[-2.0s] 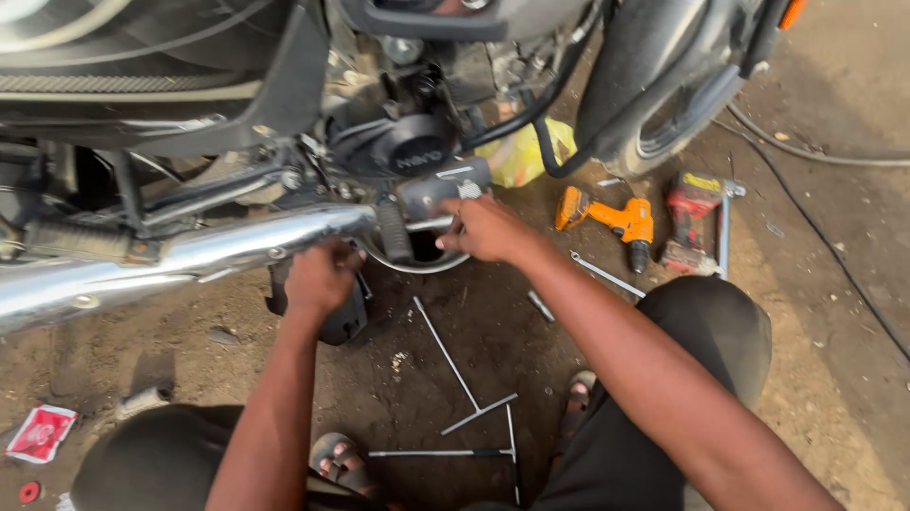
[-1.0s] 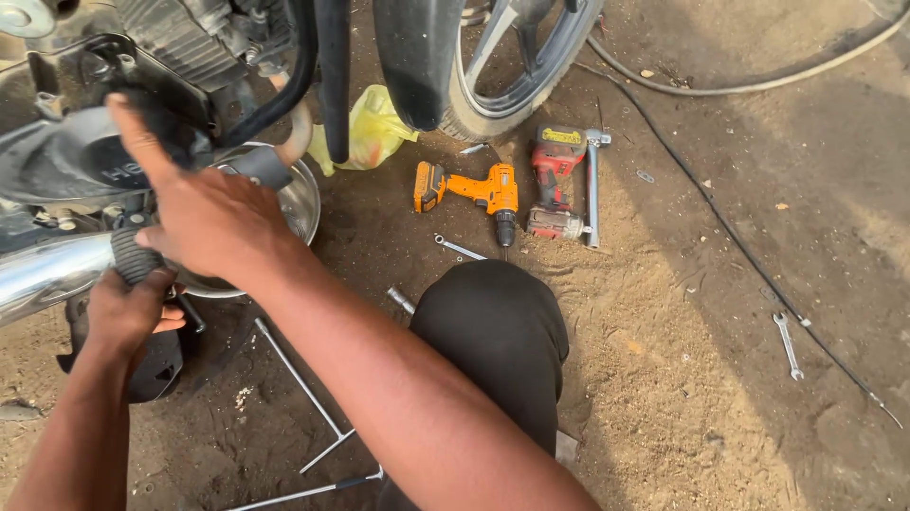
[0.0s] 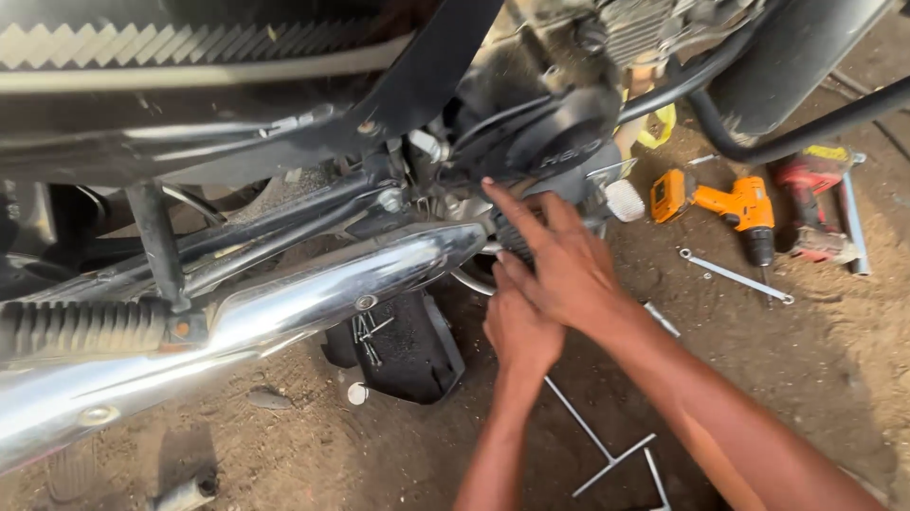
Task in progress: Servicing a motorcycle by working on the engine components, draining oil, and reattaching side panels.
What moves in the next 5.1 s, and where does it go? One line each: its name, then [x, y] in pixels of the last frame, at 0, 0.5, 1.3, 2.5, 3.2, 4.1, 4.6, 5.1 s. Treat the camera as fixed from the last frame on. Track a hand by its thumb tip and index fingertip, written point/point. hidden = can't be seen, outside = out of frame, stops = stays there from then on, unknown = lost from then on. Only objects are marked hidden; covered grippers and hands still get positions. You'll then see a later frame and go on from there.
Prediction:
left hand: [553, 278]/[513, 262] [567, 270]/[540, 252] [545, 222]/[533, 239] [561, 224]/[546, 224] [563, 256]/[526, 244] [569, 272]/[521, 265] [580, 56]/[571, 42] [575, 51]/[562, 39]
right hand: [501, 264]/[493, 182] [588, 375]/[606, 310] [632, 467]/[615, 396] [580, 419]/[576, 346] [606, 396]/[581, 329] [845, 304]/[752, 226] outside/[884, 248] outside/[877, 309]

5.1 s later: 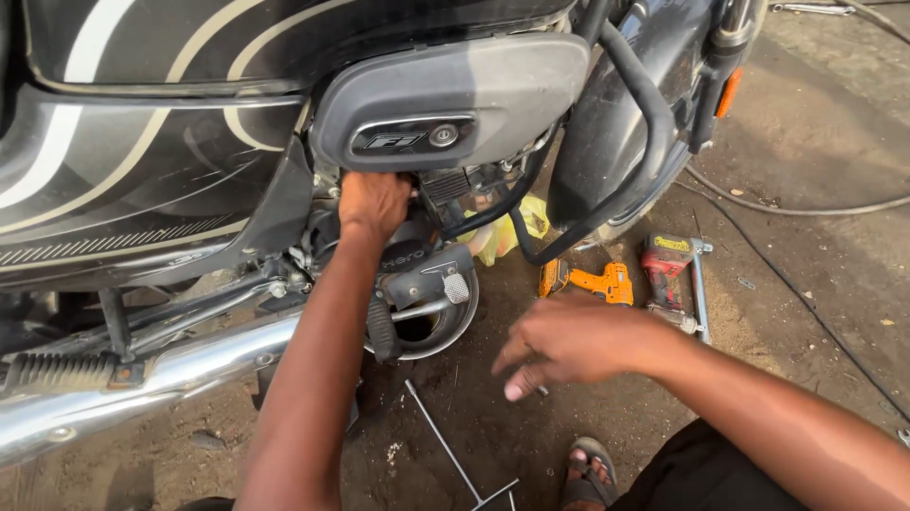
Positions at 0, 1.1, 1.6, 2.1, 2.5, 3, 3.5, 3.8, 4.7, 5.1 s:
black Hero engine clutch cover: [395, 241] [371, 248] [378, 246] stops
left hand: [400, 189]/[397, 178] [301, 256]/[296, 251] [301, 258]/[307, 262] [323, 285]/[321, 287] [302, 277]/[329, 281] [314, 288]/[333, 284] stops
right hand: [511, 400]/[497, 367] [385, 193]/[392, 187] [397, 196]/[405, 186] [426, 232]/[452, 236] [434, 360]/[448, 371] [402, 213]/[409, 198] [403, 198]/[416, 197] [403, 199]/[412, 193] [435, 191]/[451, 213] [461, 224]/[471, 251]

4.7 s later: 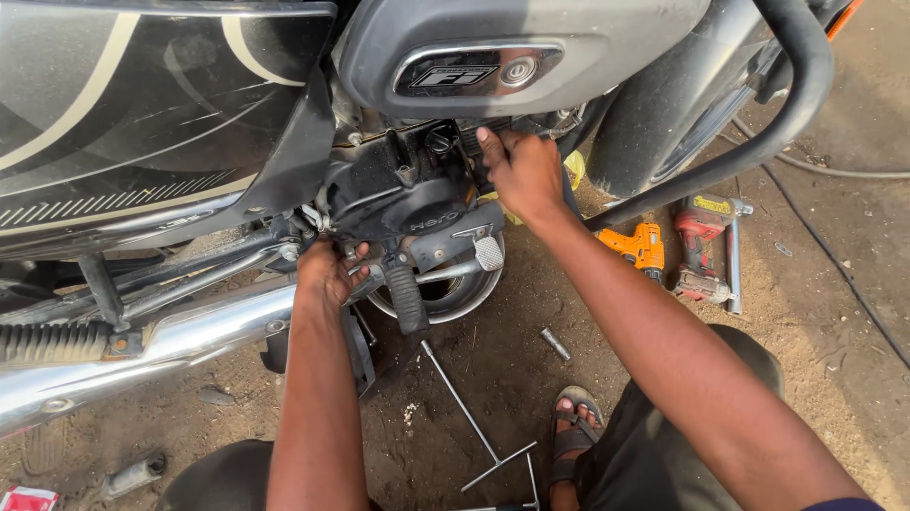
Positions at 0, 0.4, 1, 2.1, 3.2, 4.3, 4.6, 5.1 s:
steel bowl: [438, 281] [438, 281] [446, 279] [429, 298] [436, 301] [439, 302] [441, 306] [436, 299]
left hand: [328, 235]/[346, 227] [330, 240]/[348, 235] [333, 229]/[343, 246] [371, 322]/[372, 322] [364, 313]/[366, 305] [362, 312]/[355, 300] [359, 314]/[347, 301] [362, 312]/[356, 304]
right hand: [477, 131]/[493, 159] [501, 173]/[509, 206] [485, 286]/[486, 285] [456, 335]/[462, 320] [448, 338]/[457, 332] [465, 155]/[472, 141] [451, 138]/[454, 124] [455, 138]/[457, 134]

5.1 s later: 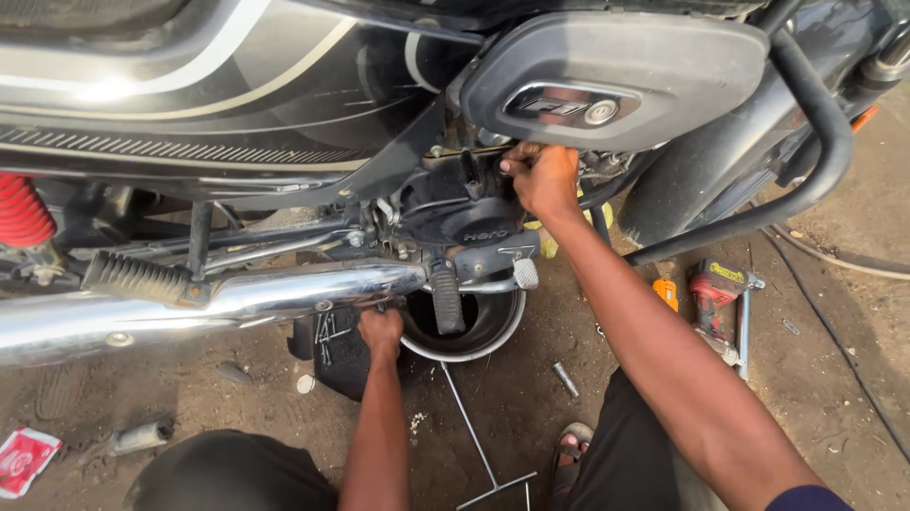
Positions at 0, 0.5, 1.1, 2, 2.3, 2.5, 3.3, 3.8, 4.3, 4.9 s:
right hand: [509, 164]/[513, 161] [502, 167]/[506, 160] [504, 167]/[509, 161] [510, 164]/[514, 160] [500, 166]/[520, 160] [499, 168]/[518, 159] [508, 168]/[520, 168] [495, 174]/[524, 172] [492, 171]/[484, 191] [489, 174]/[488, 194]

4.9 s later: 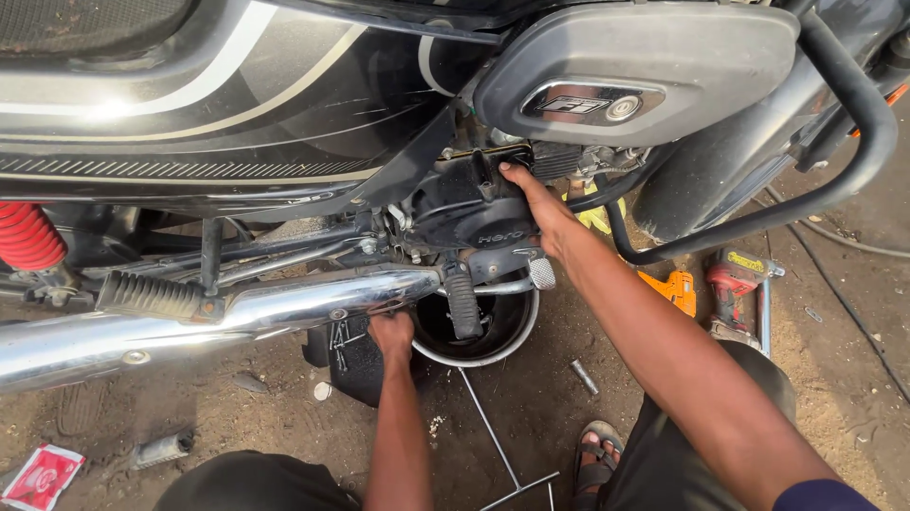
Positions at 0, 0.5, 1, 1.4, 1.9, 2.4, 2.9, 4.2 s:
left hand: [399, 306]/[393, 304] [399, 308]/[394, 303] [400, 313]/[396, 301] [383, 294]/[377, 287] [388, 285]/[374, 276] [389, 284]/[374, 275] [391, 285]/[380, 278] [393, 282]/[391, 284]
right hand: [502, 169]/[500, 189] [503, 167]/[503, 185] [505, 166]/[503, 186] [504, 166]/[504, 184] [507, 156]/[502, 180] [508, 152]/[498, 178] [508, 151]/[503, 174] [502, 145]/[497, 167]

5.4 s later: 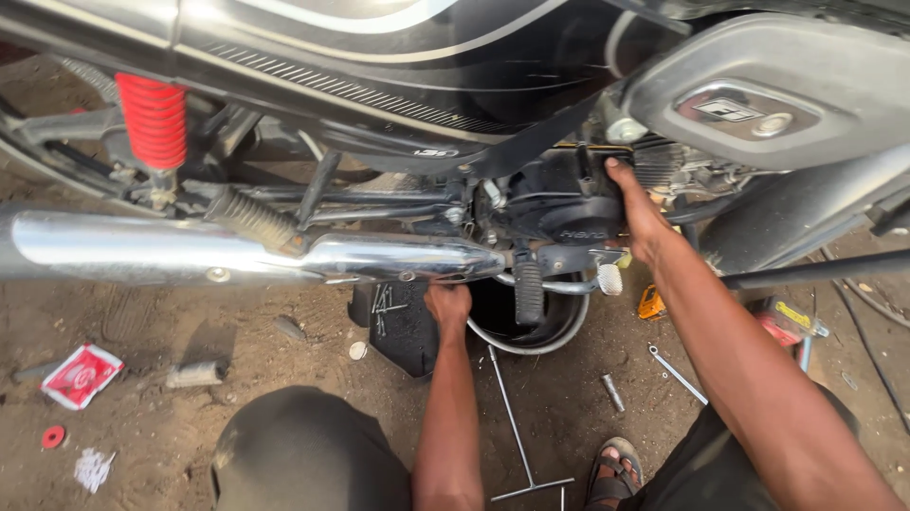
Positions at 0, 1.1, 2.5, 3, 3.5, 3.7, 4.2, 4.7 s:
black Hero engine clutch cover: [564, 207] [561, 211] [550, 190] [562, 198] [554, 203] stops
left hand: [456, 276]/[450, 274] [466, 299]/[457, 282] [524, 387]/[504, 395] [477, 250]/[457, 239] [501, 257]/[471, 219] [500, 255]/[472, 214] [499, 246]/[473, 200] [491, 247]/[471, 205]
right hand: [615, 161]/[595, 182] [610, 163]/[601, 176] [635, 186]/[631, 202] [636, 177]/[633, 190] [612, 158]/[602, 179] [609, 158]/[593, 176] [604, 163]/[591, 182] [602, 164]/[593, 181]

